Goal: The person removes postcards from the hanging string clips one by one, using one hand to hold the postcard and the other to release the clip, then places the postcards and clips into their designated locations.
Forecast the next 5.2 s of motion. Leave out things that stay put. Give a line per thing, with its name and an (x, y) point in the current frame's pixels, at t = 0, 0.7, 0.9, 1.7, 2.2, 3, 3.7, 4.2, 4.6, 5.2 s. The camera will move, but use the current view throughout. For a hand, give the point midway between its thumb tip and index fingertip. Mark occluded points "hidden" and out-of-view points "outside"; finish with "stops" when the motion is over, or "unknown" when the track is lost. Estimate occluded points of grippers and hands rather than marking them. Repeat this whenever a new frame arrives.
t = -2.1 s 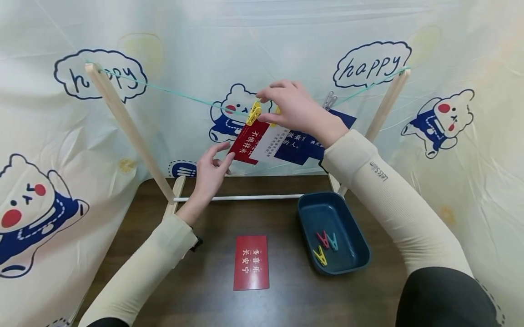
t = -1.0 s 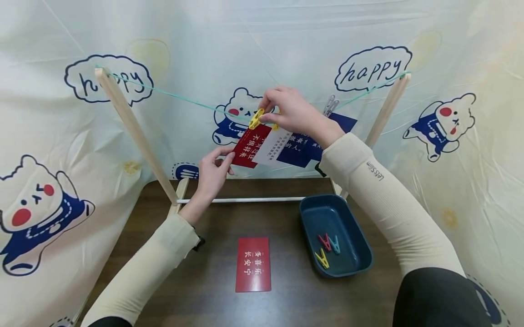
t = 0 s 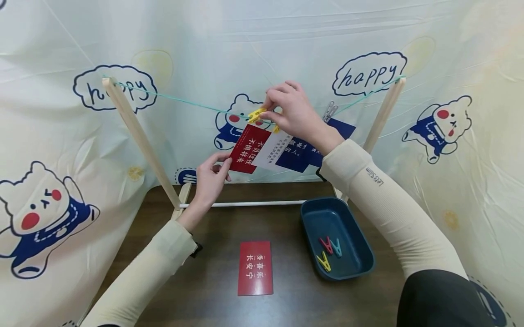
red postcard: (249, 149) (233, 156) (231, 159) (246, 193) (248, 216) (253, 254) (254, 262) stops
yellow clothespin: (257, 115) (266, 120) (272, 128) (305, 166) (318, 204) (329, 247) (335, 261) stops
left hand: (225, 157) (209, 169) (207, 174) (219, 202) (226, 228) (232, 264) (234, 275) (235, 272) (234, 274) (234, 264)
right hand: (254, 113) (265, 120) (271, 129) (303, 166) (310, 204) (318, 242) (323, 256) (324, 259) (323, 258) (321, 252)

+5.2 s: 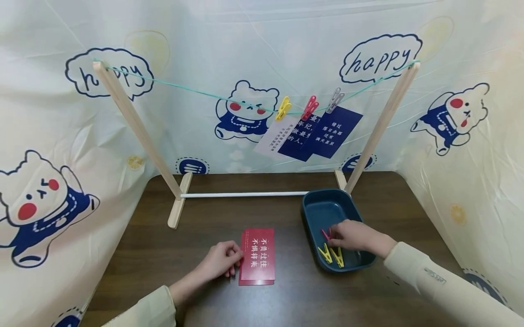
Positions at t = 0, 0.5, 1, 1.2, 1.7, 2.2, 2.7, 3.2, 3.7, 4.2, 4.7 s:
white postcard: (274, 136) (274, 136) (274, 136) (274, 136) (274, 136) (278, 136) (278, 138) (278, 138) (276, 136) (269, 140) (263, 145)
left hand: (236, 255) (241, 204) (240, 167) (242, 158) (249, 142) (254, 145) (253, 148) (252, 148) (249, 150) (243, 152) (237, 159)
right hand: (322, 244) (314, 203) (314, 162) (306, 144) (282, 111) (276, 103) (277, 105) (278, 107) (279, 103) (281, 99) (286, 97)

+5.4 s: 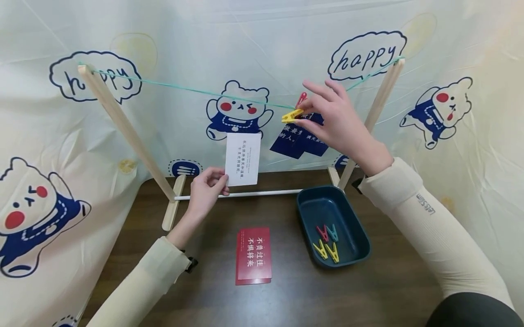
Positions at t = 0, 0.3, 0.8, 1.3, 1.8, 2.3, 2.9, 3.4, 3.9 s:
white postcard: (242, 159) (242, 165) (247, 190) (248, 220) (251, 242) (252, 249) (252, 251) (255, 253) (256, 254)
yellow clothespin: (292, 116) (297, 129) (308, 159) (319, 189) (334, 221) (343, 245) (346, 250) stops
left hand: (219, 174) (218, 182) (224, 206) (227, 235) (230, 255) (230, 260) (231, 259) (232, 259) (231, 250)
right hand: (291, 116) (297, 130) (304, 159) (312, 189) (325, 220) (332, 241) (335, 244) (334, 243) (330, 234)

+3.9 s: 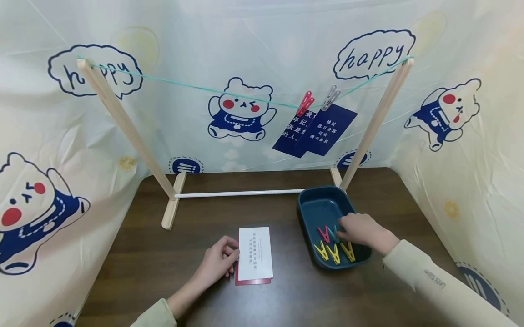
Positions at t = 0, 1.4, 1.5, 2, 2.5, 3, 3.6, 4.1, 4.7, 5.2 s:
blue postcard with large text: (294, 134) (294, 134) (294, 134) (296, 135) (298, 138) (297, 137) (296, 135) (290, 137) (277, 146) (269, 163)
red clothespin: (305, 104) (305, 104) (305, 104) (305, 104) (304, 107) (306, 108) (307, 103) (311, 95) (310, 95) (316, 115)
left hand: (232, 250) (262, 158) (264, 153) (272, 143) (274, 146) (271, 146) (269, 146) (264, 149) (251, 161) (244, 177)
right hand: (332, 236) (315, 120) (311, 109) (299, 98) (297, 100) (301, 103) (305, 98) (308, 91) (310, 90) (317, 111)

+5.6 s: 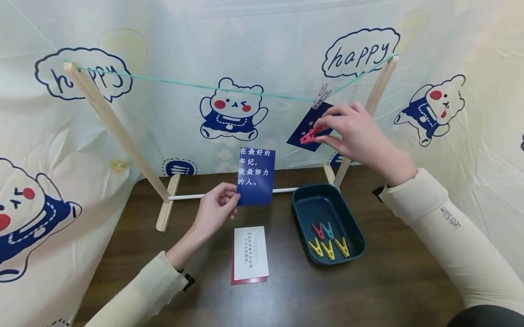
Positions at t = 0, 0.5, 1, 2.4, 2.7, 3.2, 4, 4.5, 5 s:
blue postcard with large text: (255, 176) (251, 205) (248, 226) (250, 246) (249, 247) (250, 252) stops
red clothespin: (309, 136) (312, 173) (320, 195) (337, 234) stops
left hand: (232, 194) (231, 221) (227, 243) (229, 260) (229, 259) (228, 264) (227, 255) (236, 222) (257, 180)
right hand: (310, 137) (310, 173) (313, 197) (326, 229) (327, 230) (326, 231) (324, 223) (329, 195) (332, 147)

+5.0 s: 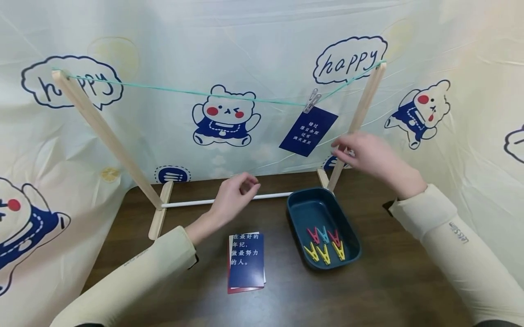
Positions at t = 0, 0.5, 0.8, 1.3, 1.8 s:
left hand: (251, 185) (266, 157) (270, 158) (273, 152) (282, 153)
right hand: (325, 151) (319, 94) (310, 91) (306, 96) (308, 97)

